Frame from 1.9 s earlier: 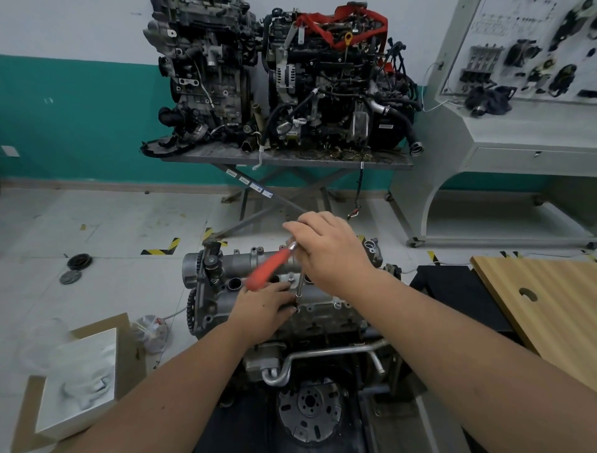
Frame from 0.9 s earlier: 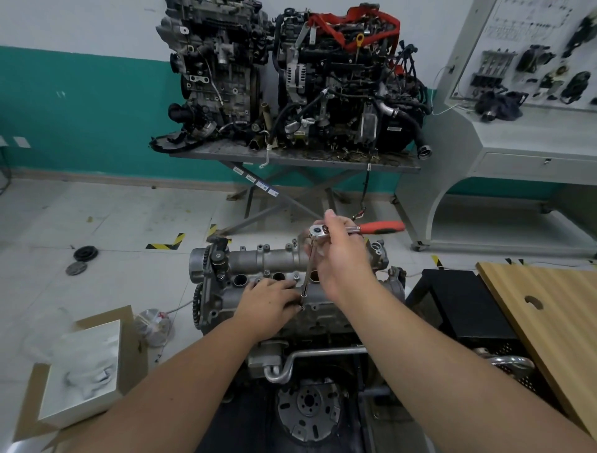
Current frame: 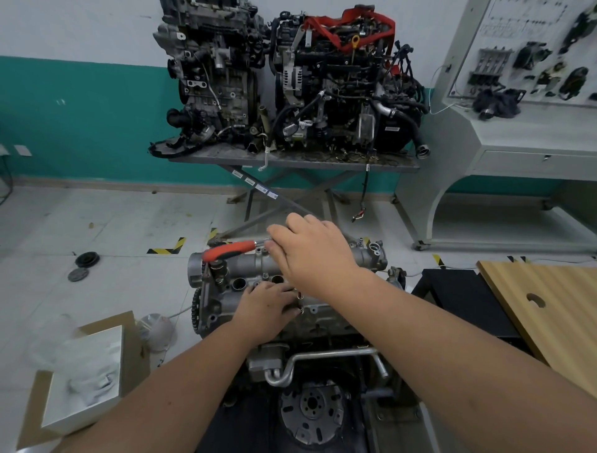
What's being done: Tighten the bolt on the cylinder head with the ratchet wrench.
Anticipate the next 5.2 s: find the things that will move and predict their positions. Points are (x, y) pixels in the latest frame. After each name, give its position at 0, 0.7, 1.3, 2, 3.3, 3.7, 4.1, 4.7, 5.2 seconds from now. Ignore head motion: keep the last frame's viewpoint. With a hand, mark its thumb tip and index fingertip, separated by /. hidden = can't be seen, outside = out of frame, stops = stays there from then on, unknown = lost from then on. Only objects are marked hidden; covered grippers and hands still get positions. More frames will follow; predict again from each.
red-handled ratchet wrench: (250, 246) (345, 236) (274, 265) (288, 214) (271, 235) (345, 224) (288, 281) (258, 260) (341, 235)
right hand: (269, 237)/(274, 233) (304, 225)/(304, 225) (290, 251)/(282, 231) (294, 226)/(292, 240) (288, 231)/(290, 229) (307, 223)/(309, 227) (286, 252)/(275, 237) (275, 249)/(270, 226) (296, 231)/(302, 237)

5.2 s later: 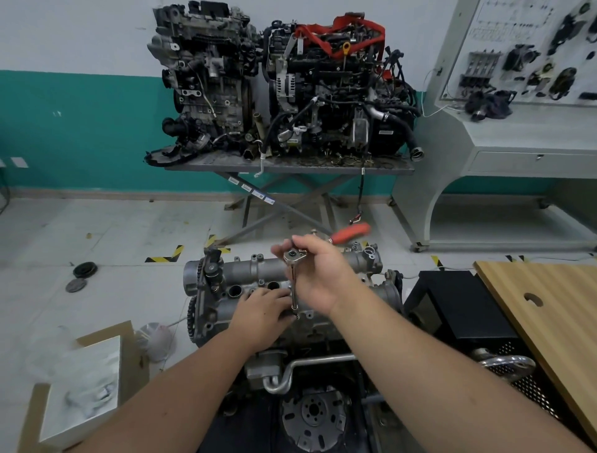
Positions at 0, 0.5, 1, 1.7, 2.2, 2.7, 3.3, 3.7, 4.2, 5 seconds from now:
red-handled ratchet wrench: (333, 240) (277, 276) (250, 263) (293, 281) (249, 270) (271, 225) (273, 283) (246, 262) (290, 222) (260, 238)
left hand: (296, 314)/(296, 305) (295, 317)/(298, 304) (295, 315)/(290, 309) (294, 311)/(291, 293) (295, 313)/(294, 290) (296, 315)/(297, 304) (298, 313)/(296, 285) (295, 314)/(294, 300) stops
right hand: (288, 237)/(294, 243) (282, 254)/(273, 242) (268, 250)/(261, 237) (269, 250)/(262, 237) (264, 260)/(258, 234) (280, 234)/(281, 250) (285, 262)/(270, 252) (260, 252)/(266, 242) (286, 235)/(281, 244) (270, 243)/(270, 256)

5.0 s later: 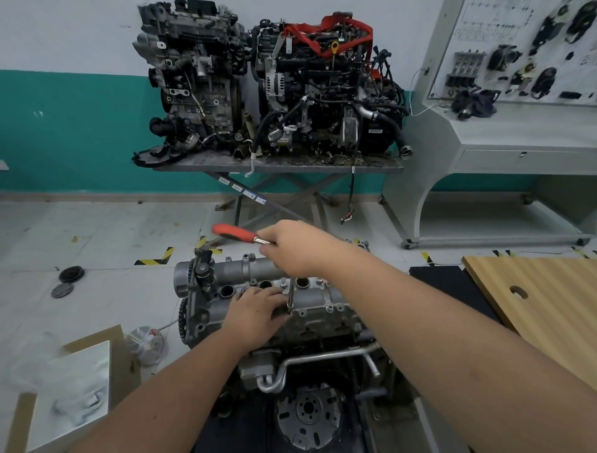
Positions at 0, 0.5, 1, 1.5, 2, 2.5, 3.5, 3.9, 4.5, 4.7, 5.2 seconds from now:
red-handled ratchet wrench: (251, 237) (298, 215) (244, 268) (247, 234) (278, 223) (275, 231) (327, 234) (266, 272) (238, 247) (262, 226) (282, 280)
left hand: (289, 314)/(289, 301) (289, 314)/(288, 303) (289, 314)/(288, 304) (288, 314)/(288, 305) (289, 314)/(288, 305) (289, 315)/(286, 305) (289, 315)/(289, 299) (290, 314)/(289, 300) (289, 315)/(283, 305) (289, 315)/(287, 303) (290, 319)/(285, 282)
right hand: (261, 242)/(260, 255) (289, 223)/(283, 234) (249, 273)/(268, 277) (248, 237)/(256, 258) (270, 232)/(267, 239) (258, 246)/(261, 260) (290, 235)/(302, 234) (284, 251)/(271, 243) (252, 245)/(266, 254) (261, 245)/(257, 252) (279, 256)/(265, 239)

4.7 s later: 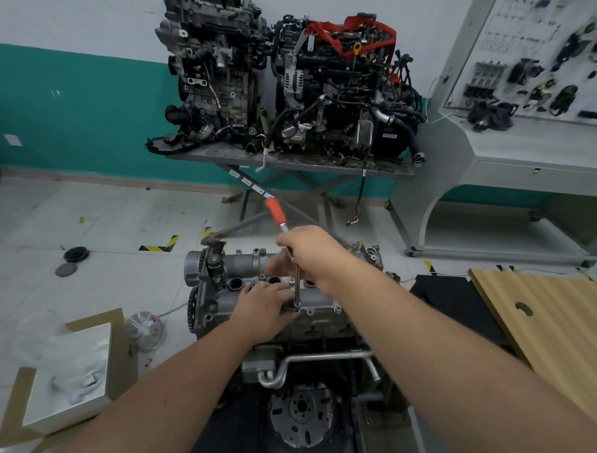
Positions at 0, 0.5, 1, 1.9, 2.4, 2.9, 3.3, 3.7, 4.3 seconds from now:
red-handled ratchet wrench: (282, 222) (297, 277) (270, 243) (340, 283) (266, 232) (330, 224) (342, 262) (268, 227) (319, 227)
left hand: (297, 313)/(295, 300) (299, 317)/(295, 279) (288, 224)/(295, 229) (348, 262)/(318, 259) (294, 223)/(303, 232) (327, 236)/(319, 252) (344, 252)/(314, 253) (285, 218)/(303, 232) (312, 231)/(295, 240)
right hand: (278, 241)/(274, 247) (295, 254)/(283, 235) (293, 249)/(298, 213) (305, 275)/(297, 260) (283, 296)/(294, 294) (296, 296)/(307, 300) unknown

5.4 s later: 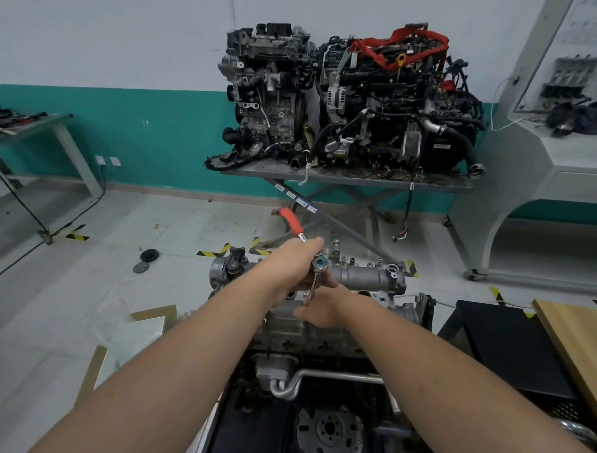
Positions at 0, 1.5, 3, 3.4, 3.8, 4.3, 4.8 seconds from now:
red-handled ratchet wrench: (300, 234) (295, 228) (339, 245) (257, 262) (276, 232) (333, 245) (262, 244)
left hand: (320, 241)/(326, 259) (313, 243)/(319, 256) (327, 249)/(309, 253) (279, 234)/(304, 237) (297, 242)/(304, 250) (324, 247)/(305, 254) (286, 235)/(306, 245)
right hand: (294, 308)/(303, 304) (298, 300)/(307, 305) (303, 302)/(311, 308) (308, 304)/(305, 303) (303, 303)/(309, 309) stops

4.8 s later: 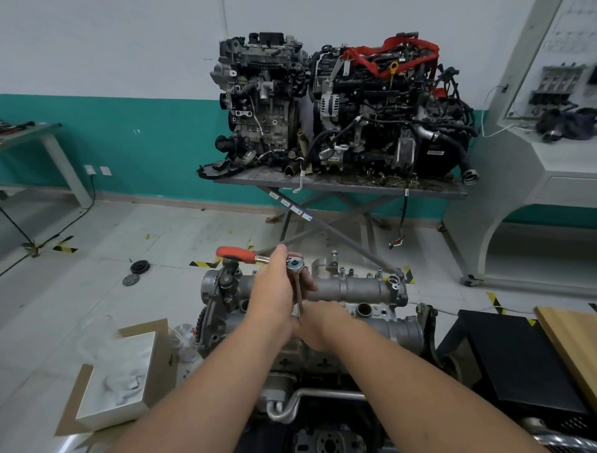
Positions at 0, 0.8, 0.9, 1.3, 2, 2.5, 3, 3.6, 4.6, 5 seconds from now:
red-handled ratchet wrench: (256, 258) (343, 271) (336, 288) (259, 253) (334, 248) (270, 299) (254, 260) (287, 301) (355, 266) (264, 294)
left hand: (282, 247)/(303, 258) (338, 271)/(311, 270) (330, 279)/(307, 279) (282, 246)/(304, 263) (292, 253)/(308, 273) (304, 320)/(305, 308) (310, 327)/(301, 327) (296, 319)/(296, 299) (311, 329)/(292, 340) (305, 321)/(303, 318)
right hand: (299, 318)/(298, 314) (302, 318)/(307, 318) (297, 319)/(303, 313) (299, 322)/(299, 320) (291, 255)/(284, 246) (280, 274)/(268, 262) (262, 260)/(278, 284) (276, 276)/(267, 263) (310, 246)/(311, 250) (283, 277)/(273, 269)

